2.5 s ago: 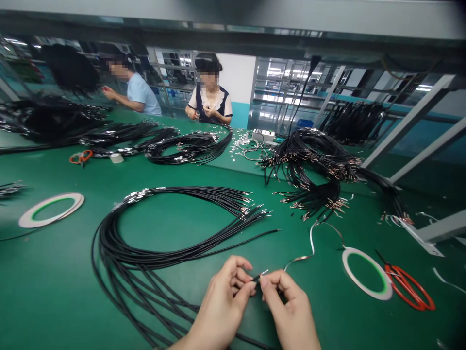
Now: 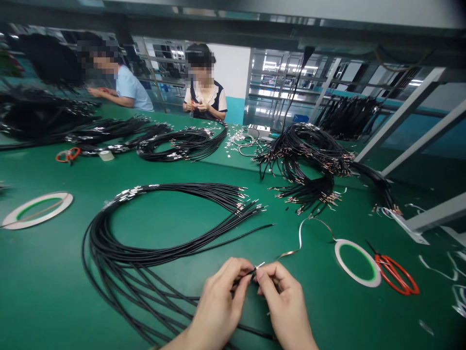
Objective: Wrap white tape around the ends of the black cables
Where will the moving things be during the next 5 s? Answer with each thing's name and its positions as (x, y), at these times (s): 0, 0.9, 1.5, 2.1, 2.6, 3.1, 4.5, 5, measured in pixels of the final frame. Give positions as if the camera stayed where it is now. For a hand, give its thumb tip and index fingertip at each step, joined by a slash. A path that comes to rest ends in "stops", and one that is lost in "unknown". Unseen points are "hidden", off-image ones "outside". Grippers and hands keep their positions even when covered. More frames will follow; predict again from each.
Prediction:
black cable: (252, 272) (253, 272) (247, 266) (247, 263) (247, 262) (246, 263) (249, 272) (250, 262)
left hand: (250, 277)/(257, 275) (251, 276)/(260, 266) (252, 267)/(254, 262) (253, 257)/(250, 262) (250, 258)/(253, 261) (250, 261)/(254, 270) (252, 278)/(256, 275) (253, 265)/(253, 260)
right hand: (260, 271)/(255, 281) (259, 272)/(255, 280) (256, 271)/(250, 271) (255, 273)/(250, 279) (257, 274)/(251, 278) (255, 275)/(248, 279) (252, 279)/(250, 267) (257, 273)/(253, 273)

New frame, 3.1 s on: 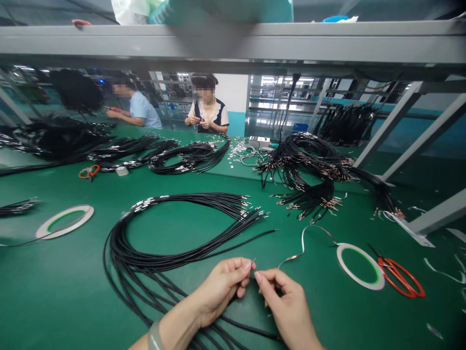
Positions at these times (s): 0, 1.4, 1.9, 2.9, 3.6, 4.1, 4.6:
strip of white tape: (262, 290) hidden (262, 292) (266, 301) (265, 303) (263, 306) (266, 309)
left hand: (254, 263)/(258, 271) (255, 277)/(260, 276) (257, 266)/(257, 263) (260, 268)/(256, 266) (260, 268)/(256, 275) (259, 267)/(257, 279) (256, 267)/(257, 285)
right hand: (259, 276)/(253, 281) (256, 280)/(255, 270) (261, 275)/(257, 276) stops

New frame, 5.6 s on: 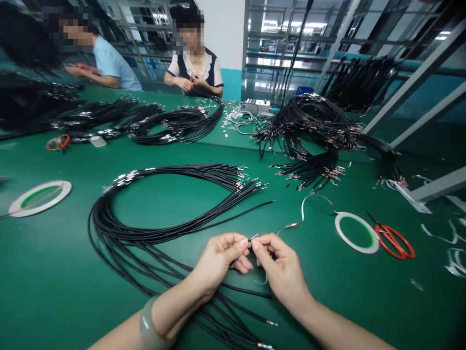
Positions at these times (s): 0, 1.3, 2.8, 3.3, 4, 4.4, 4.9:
black cable: (233, 218) (233, 218) (233, 218) (258, 242) (274, 250) (274, 257) (274, 251)
strip of white tape: (265, 277) (265, 263) (291, 217) (305, 232) (315, 242) (305, 251) (301, 244)
left hand: (253, 241)/(250, 251) (250, 236)/(249, 251) outside/(285, 337) (254, 243)/(257, 241) (267, 255)/(264, 258) (286, 260)/(276, 262) (280, 257)/(270, 254)
right hand: (255, 245)/(252, 250) (265, 234)/(259, 237) (290, 213)/(294, 207) (305, 228)/(307, 222) (308, 241)/(307, 227) (287, 249)/(296, 233) (289, 245)/(292, 227)

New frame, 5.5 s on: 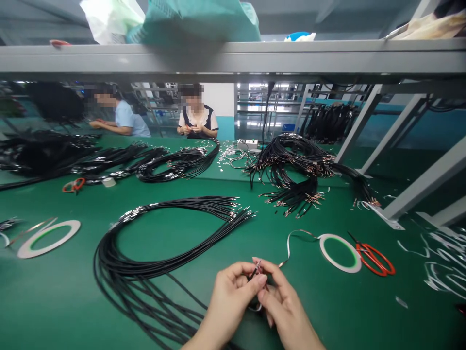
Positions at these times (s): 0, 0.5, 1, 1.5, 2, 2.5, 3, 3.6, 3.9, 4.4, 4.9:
black cable: (253, 275) (252, 276) (251, 277) (243, 267) (258, 265) (262, 273) (261, 273) (263, 279) (263, 279) (265, 278) (262, 275)
strip of white tape: (258, 292) (263, 298) (270, 306) (273, 308) (278, 279) (273, 280) (267, 284) (267, 290) (267, 290) (268, 292) (264, 288)
left hand: (268, 277)/(264, 278) (266, 277)/(266, 293) (266, 277)/(271, 292) (256, 269)/(259, 273) (259, 273)/(263, 268) (264, 277)/(270, 280) (261, 280)/(268, 272) (259, 288)/(264, 277) (259, 287)/(267, 280) (259, 288)/(270, 274) (265, 279)/(268, 273)
right hand: (260, 285)/(255, 263) (264, 284)/(257, 260) (262, 283)/(253, 271) (264, 277)/(259, 258) (278, 260)/(273, 258) (270, 269)/(273, 258) (271, 273)/(267, 277) (269, 278)/(271, 287) (268, 276)/(270, 286) (269, 277)/(271, 287) (269, 274)/(265, 282)

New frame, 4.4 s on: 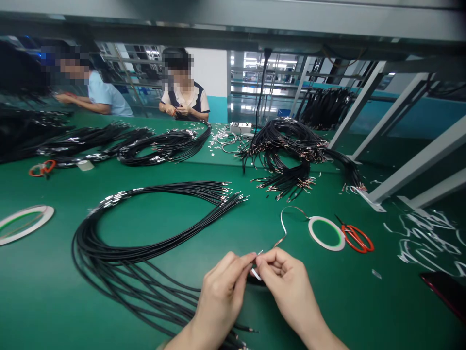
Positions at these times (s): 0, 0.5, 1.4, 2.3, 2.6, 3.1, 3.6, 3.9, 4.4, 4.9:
black cable: (253, 261) (250, 258) (246, 252) (248, 254) (248, 254) (250, 255) (248, 255) (247, 256) (243, 254) (244, 253)
strip of white tape: (256, 273) (251, 270) (249, 272) (253, 278) (254, 281) (254, 274) (250, 268) (249, 262) stops
left hand: (247, 270)/(258, 256) (253, 261)/(256, 255) (249, 247)/(249, 254) (251, 253)/(248, 259) (251, 253)/(250, 262) (254, 257)/(250, 257) (252, 255)/(250, 262) (251, 256)/(250, 268) (245, 253)/(246, 274) (242, 251)/(247, 266)
right hand: (256, 259)/(258, 268) (257, 257)/(253, 264) (254, 257)/(250, 255) (256, 257)/(254, 264) (255, 257)/(253, 263) (256, 254)/(256, 261) (254, 257)/(252, 261) (254, 254)/(250, 260) stops

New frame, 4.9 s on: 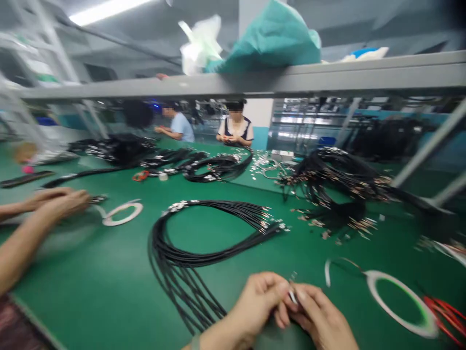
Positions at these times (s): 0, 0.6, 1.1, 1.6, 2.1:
black cable: (291, 285) (294, 288) (295, 291) (302, 311) (300, 317)
strip of white tape: (293, 296) (321, 273) (309, 275) (315, 276) (316, 285)
left hand: (291, 282)/(294, 302) (301, 295)/(295, 299) (299, 291)/(293, 304) (307, 311)/(302, 325) (305, 324)/(303, 344)
right hand: (301, 294)/(292, 295) (327, 282)/(326, 267) (307, 286)/(313, 266) (312, 290)/(317, 268) (309, 304)/(317, 275)

